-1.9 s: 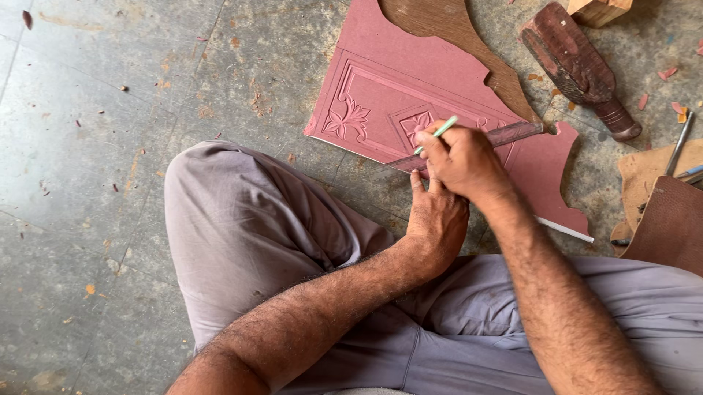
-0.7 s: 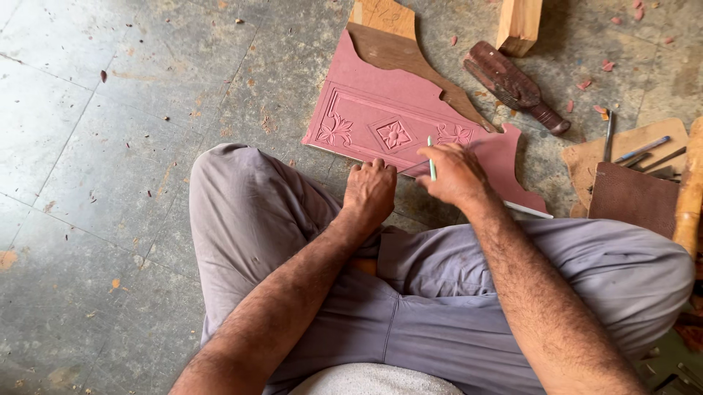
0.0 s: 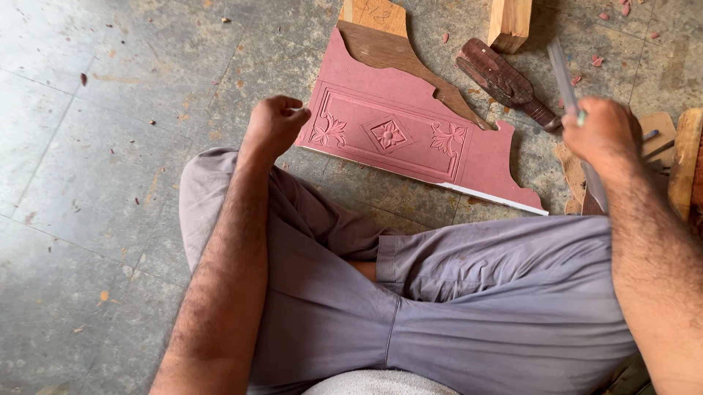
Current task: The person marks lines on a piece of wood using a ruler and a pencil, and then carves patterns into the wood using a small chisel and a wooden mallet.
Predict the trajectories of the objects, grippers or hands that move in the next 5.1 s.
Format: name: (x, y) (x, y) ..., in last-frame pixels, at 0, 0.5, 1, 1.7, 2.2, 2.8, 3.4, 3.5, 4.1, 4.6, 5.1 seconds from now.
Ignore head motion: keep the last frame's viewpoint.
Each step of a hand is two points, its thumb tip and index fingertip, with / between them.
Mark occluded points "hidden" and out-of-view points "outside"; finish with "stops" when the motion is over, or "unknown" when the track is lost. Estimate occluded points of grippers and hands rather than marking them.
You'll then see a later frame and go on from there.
light green pencil: (580, 117) (622, 104) (667, 90) (664, 195) (664, 195) (664, 195) (664, 195) hidden hidden hidden hidden
transparent ruler: (574, 115) (583, 108) (593, 100) stops
brown leather tool pouch flap: (595, 197) (595, 197) (595, 197) (595, 197) (595, 197) (595, 197) (595, 197) (636, 162) (635, 169) (662, 220) (660, 215)
left hand: (307, 112)/(298, 105) (310, 97)/(307, 102) (311, 94)/(308, 95) (304, 101)/(285, 84) (320, 121)/(305, 108) (357, 146)/(350, 125) (378, 167)/(375, 157) (377, 171)/(374, 162) (373, 182)/(367, 169) (379, 183)/(372, 170) (386, 164)/(387, 150)
right hand: (567, 122)/(570, 121) (563, 136)/(583, 130) (649, 92)/(644, 110) (607, 224)/(610, 227) (653, 293)/(657, 292) outside (627, 218)/(632, 213) (610, 188)/(623, 181) (606, 181)/(620, 179) (678, 243)/(681, 239) (664, 244)/(669, 237)

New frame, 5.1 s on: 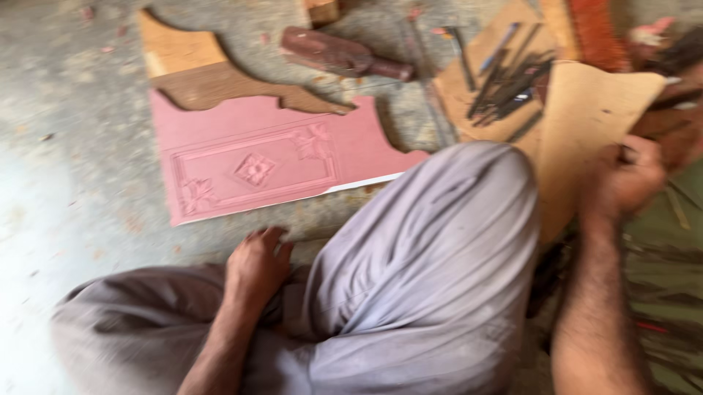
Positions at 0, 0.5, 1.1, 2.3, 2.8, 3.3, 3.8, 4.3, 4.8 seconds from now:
brown leather tool pouch flap: (593, 126) (576, 140) (569, 140) (532, 121) stops
left hand: (290, 243)/(285, 227) (269, 215)/(270, 189) (278, 211)/(273, 188) (274, 212)/(270, 189) (281, 210)/(272, 185) (298, 225)/(289, 201) (320, 255)/(323, 228) (324, 257)/(329, 236) (326, 258)/(330, 237)
right hand: (616, 153)/(616, 144) (611, 149)/(612, 140) (597, 149)/(604, 137) (669, 214)/(668, 204) outside (590, 241)/(592, 235) (516, 166)/(522, 158) (509, 197)/(513, 185) (476, 178)/(478, 172)

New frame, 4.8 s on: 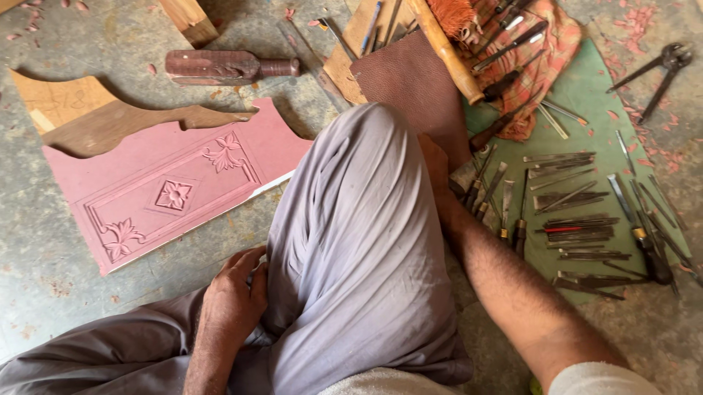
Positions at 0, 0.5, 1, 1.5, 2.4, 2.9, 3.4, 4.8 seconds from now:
dark wooden mallet: (225, 67) (225, 67) (225, 67) (225, 67) (225, 67) (225, 67) (225, 67) (273, 85)
brown leather tool pouch flap: (412, 88) (417, 88) (487, 99) (473, 103) (473, 103) (473, 103) (473, 103) hidden
left hand: (261, 266)/(262, 246) (263, 271)/(267, 252) (260, 274)/(265, 258) (260, 275)/(266, 257) (282, 274)/(283, 258) (278, 275)/(272, 254) (218, 249)/(236, 235) outside
right hand: (389, 155)/(391, 149) (430, 130)/(434, 129) (531, 127)/(544, 128) (437, 146)/(443, 144) (427, 98)/(428, 95) (363, 98)/(362, 95) (229, 229)/(238, 229) (289, 101)/(293, 64)

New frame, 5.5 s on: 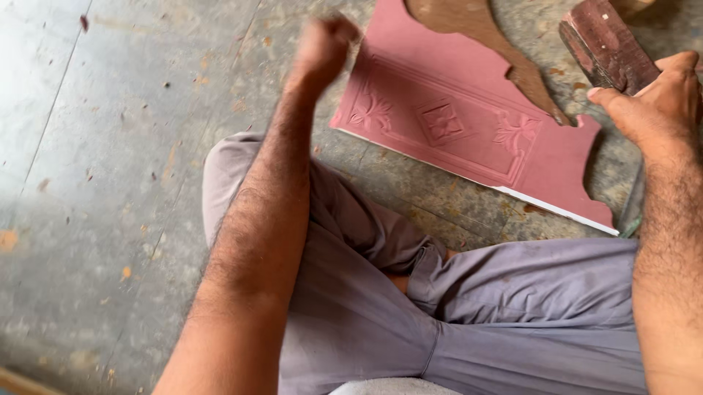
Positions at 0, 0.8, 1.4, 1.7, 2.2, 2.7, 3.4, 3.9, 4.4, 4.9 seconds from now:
dark wooden mallet: (617, 57) (646, 72) (603, 72) (604, 75) (611, 72) (580, 81) (595, 79) (579, 80) stops
small thin metal chisel: hidden (480, 42) (497, 66) (499, 65) (499, 65) (500, 71) (498, 69) (498, 74) stops
left hand: (347, 27)/(358, 29) (465, 55)/(479, 54) (481, 67)/(495, 70) (485, 69)/(494, 71) (485, 68)/(490, 71) (490, 75)/(490, 78) (480, 72)/(486, 77) (484, 77)/(487, 82) stops
right hand: (595, 98)/(664, 62) (600, 92)/(639, 66) (569, 100)/(616, 67) (569, 101)/(617, 64) (573, 103)/(632, 42) (555, 105)/(607, 48) (563, 108)/(617, 46) (552, 105)/(606, 47) (552, 110)/(607, 51) (552, 110)/(614, 55)

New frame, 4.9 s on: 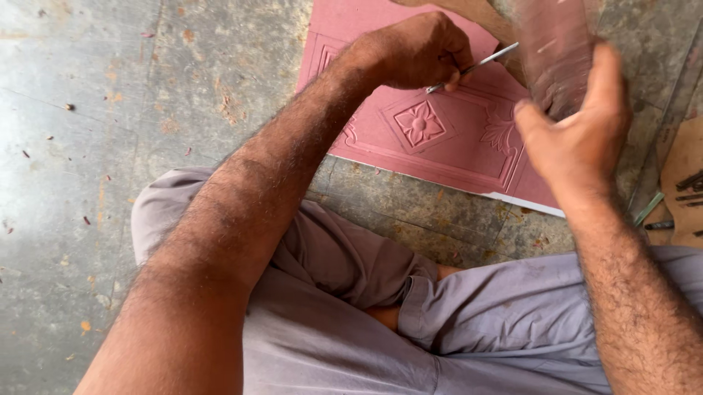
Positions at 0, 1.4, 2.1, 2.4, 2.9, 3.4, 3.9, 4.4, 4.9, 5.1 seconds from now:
dark wooden mallet: (558, 79) (560, 87) (541, 87) (547, 89) (549, 87) (541, 84) (531, 82) (520, 88) (514, 92) (505, 90)
small thin metal chisel: (472, 68) (462, 69) (452, 70) (454, 70) (452, 71) (445, 72) (439, 71) (432, 74) stops
left hand: (454, 75)/(457, 75) (446, 86)/(451, 82) (443, 82)/(447, 78) (442, 85)/(446, 77) (437, 88)/(442, 81) (438, 87)/(442, 79) (429, 86)/(434, 79) (424, 89)/(430, 79) (421, 89)/(424, 82) (417, 87)/(420, 82)
right hand: (529, 108)/(593, 45) (519, 108)/(602, 53) (509, 110)/(585, 51) (517, 110)/(598, 55) (517, 109)/(599, 50) (508, 106)/(587, 52) (499, 106)/(578, 51) (487, 110)/(565, 56) (486, 115)/(556, 64) (483, 118)/(546, 64)

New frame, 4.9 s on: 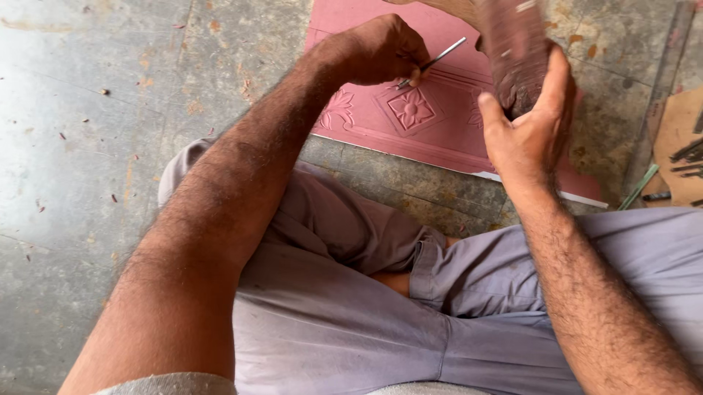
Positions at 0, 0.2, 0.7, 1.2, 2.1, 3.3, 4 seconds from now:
dark wooden mallet: (520, 77) (511, 75) (508, 74) (504, 76) (516, 73) (487, 77) (479, 76)
small thin metal chisel: (432, 63) (435, 60) (431, 60) (428, 62) (417, 63) (405, 68) (403, 68)
left hand: (428, 74)/(431, 68) (425, 72)/(427, 68) (420, 72)/(424, 69) (415, 74)/(418, 68) (409, 77)/(412, 72) (400, 80)/(405, 71) (398, 75)/(403, 69)
right hand: (492, 101)/(561, 49) (488, 103)/(552, 49) (490, 101)/(550, 46) (484, 104)/(547, 48) (479, 98)/(552, 54) (467, 107)/(527, 56) (461, 105)/(521, 51)

